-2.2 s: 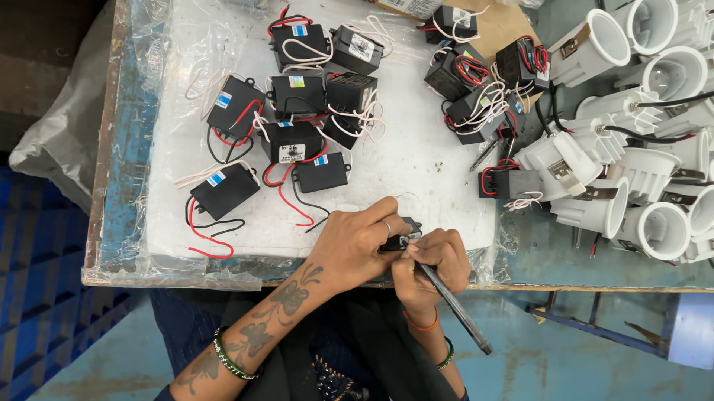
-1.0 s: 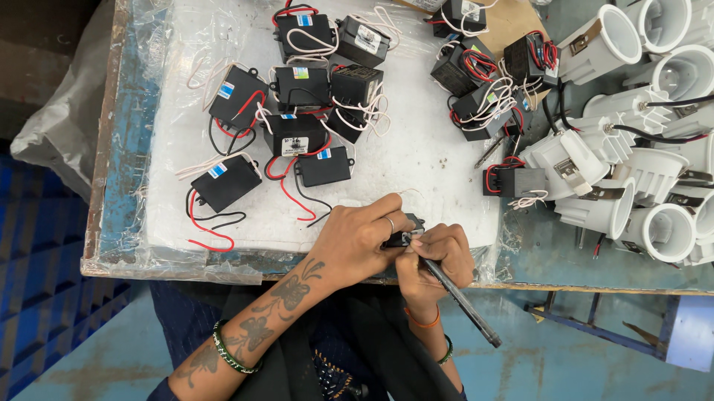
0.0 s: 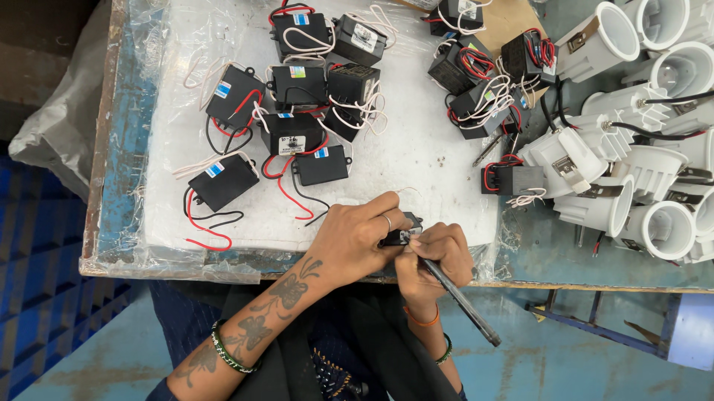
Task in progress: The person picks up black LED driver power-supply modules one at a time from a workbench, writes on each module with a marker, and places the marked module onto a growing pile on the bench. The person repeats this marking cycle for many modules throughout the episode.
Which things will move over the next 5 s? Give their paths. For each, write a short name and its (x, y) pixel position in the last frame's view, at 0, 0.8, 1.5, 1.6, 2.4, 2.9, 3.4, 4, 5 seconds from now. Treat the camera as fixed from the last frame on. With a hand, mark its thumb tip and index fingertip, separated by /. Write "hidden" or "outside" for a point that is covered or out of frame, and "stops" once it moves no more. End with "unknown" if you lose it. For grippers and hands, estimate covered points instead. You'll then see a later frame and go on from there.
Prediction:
black marker pen: (457, 297) (462, 296) (463, 296) (463, 296) (482, 301) (475, 287) (468, 282) (467, 273) (456, 301)
black LED driver module: (402, 229) (403, 229) (401, 230) (401, 230) (393, 229) (413, 162) (346, 3) (358, 9) (358, 9)
black LED driver module: (459, 16) (459, 16) (459, 16) (459, 16) (459, 16) (459, 16) (459, 16) (465, 20) (403, 227)
left hand: (404, 251)/(401, 228) (405, 249)/(402, 228) (402, 251)/(401, 228) (402, 251)/(400, 228) (395, 240)/(398, 219) (415, 178)/(423, 155) (400, 58)/(389, 39) (458, 11)/outside (401, 248)/(408, 220)
right hand: (413, 242)/(423, 251) (416, 242)/(426, 249) (418, 242)/(427, 250) (417, 243)/(426, 252) (453, 251)/(459, 257) (446, 246)/(452, 254) (440, 241)/(449, 250) (442, 236)/(449, 243) (416, 251)/(424, 256)

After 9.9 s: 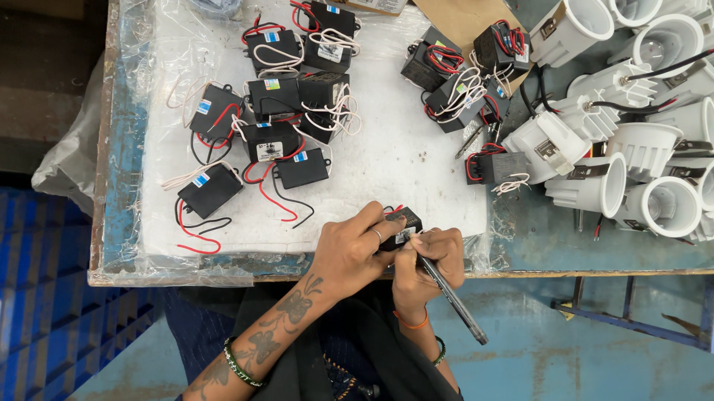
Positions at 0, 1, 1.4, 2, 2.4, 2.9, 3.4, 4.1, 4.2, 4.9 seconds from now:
black marker pen: (451, 295) (496, 290) (479, 281) (471, 275) (466, 271) (468, 273) (474, 275) stops
black LED driver module: (400, 227) (395, 226) (392, 155) (381, 84) (364, 75) stops
black LED driver module: (453, 101) (453, 101) (453, 101) (453, 101) (449, 108) (439, 145) (358, 190) (347, 206) (348, 217) (380, 209)
left hand: (392, 250)/(401, 222) (393, 242)/(395, 213) (383, 167)/(387, 138) (423, 61)/(440, 42) (421, 119)/(454, 110) (409, 164)/(439, 118) (360, 212)/(349, 157) (354, 218)/(337, 168) (352, 226)/(348, 184) (381, 211)/(370, 182)
right hand: (412, 243)/(417, 249) (466, 244)/(471, 248) (452, 237)/(458, 243) (446, 234)/(451, 238) stops

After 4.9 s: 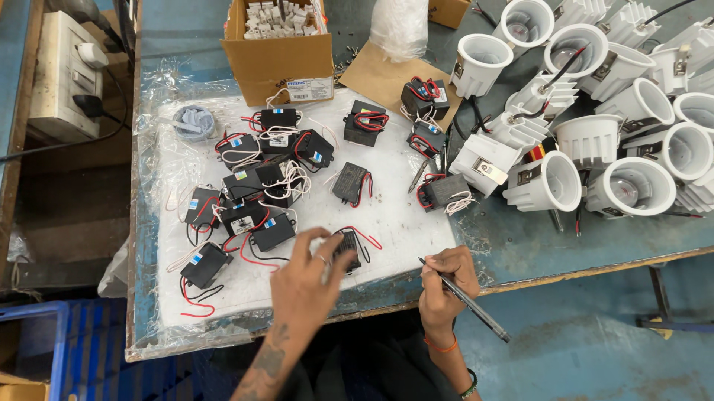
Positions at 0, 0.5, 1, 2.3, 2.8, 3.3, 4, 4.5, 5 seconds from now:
black marker pen: (465, 300) (474, 308) (438, 257) (416, 285) (441, 280) (429, 306) (428, 316) stops
black LED driver module: (344, 252) (371, 254) (363, 248) (352, 258) (363, 263) (364, 262) stops
left hand: (356, 254)/(340, 231) (371, 272)/(367, 242) (357, 254)/(361, 231) (367, 276)/(351, 238) (376, 278)/(355, 255) (365, 286)/(359, 252) stops
right hand: (430, 263)/(432, 267) (434, 270)/(438, 275) (397, 236)/(399, 235) (373, 272)/(378, 273) (401, 257)/(406, 259) (386, 271)/(390, 272) (379, 280)/(386, 282) stops

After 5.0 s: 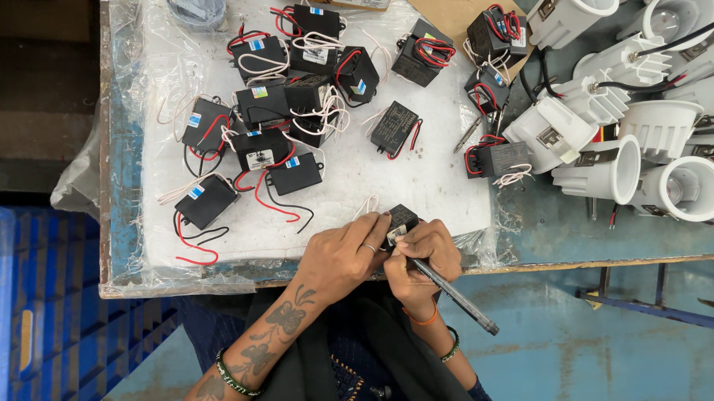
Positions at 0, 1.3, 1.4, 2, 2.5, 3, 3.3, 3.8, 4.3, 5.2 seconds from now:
black marker pen: (452, 292) (453, 292) (452, 292) (452, 291) (453, 292) (454, 292) (456, 290) (455, 290) (456, 291) (500, 286)
right hand: (399, 244)/(408, 248) (401, 245)/(410, 248) (400, 244)/(409, 248) (400, 246)/(409, 248) (402, 243)/(411, 247) (402, 244)/(412, 248) (403, 242)/(411, 248) (404, 242)/(412, 247) (406, 242)/(413, 247) (461, 245)/(468, 250)

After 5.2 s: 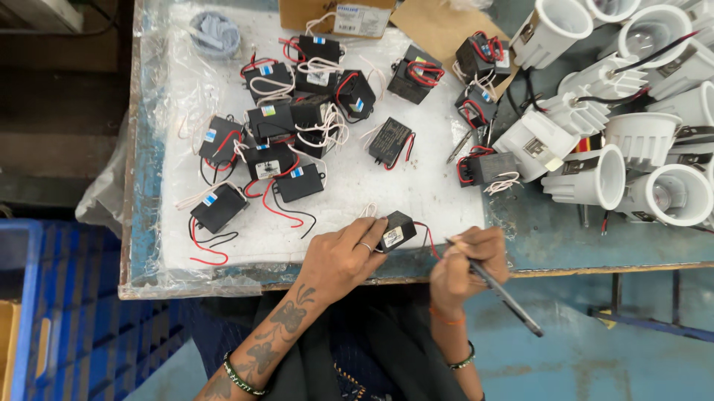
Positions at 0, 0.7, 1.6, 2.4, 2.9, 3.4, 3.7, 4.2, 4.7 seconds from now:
black marker pen: (496, 288) (499, 261) (494, 258) (423, 288) (432, 292) (455, 291) (411, 283) (459, 263) (444, 285)
black LED driver module: (396, 231) (322, 75) (379, 123) stops
black LED driver module: (389, 141) (389, 141) (397, 149) (392, 223) (391, 228) (394, 228) (389, 231) (394, 227) (398, 231)
left hand: (380, 258)/(381, 221) (325, 109)/(332, 58) (394, 164)/(395, 127) (377, 208)/(379, 183) (368, 212)/(381, 206) (384, 244)/(383, 214) (382, 242)/(383, 215) (385, 244)/(393, 203) (383, 248)/(391, 215)
right hand: (458, 250)/(465, 254) (464, 227)/(467, 235) (459, 225)/(462, 231) (410, 237)/(400, 225) (415, 239)/(406, 227) (429, 239)/(420, 230) (409, 225)/(385, 222) (439, 214)/(429, 201) (415, 245)/(420, 244)

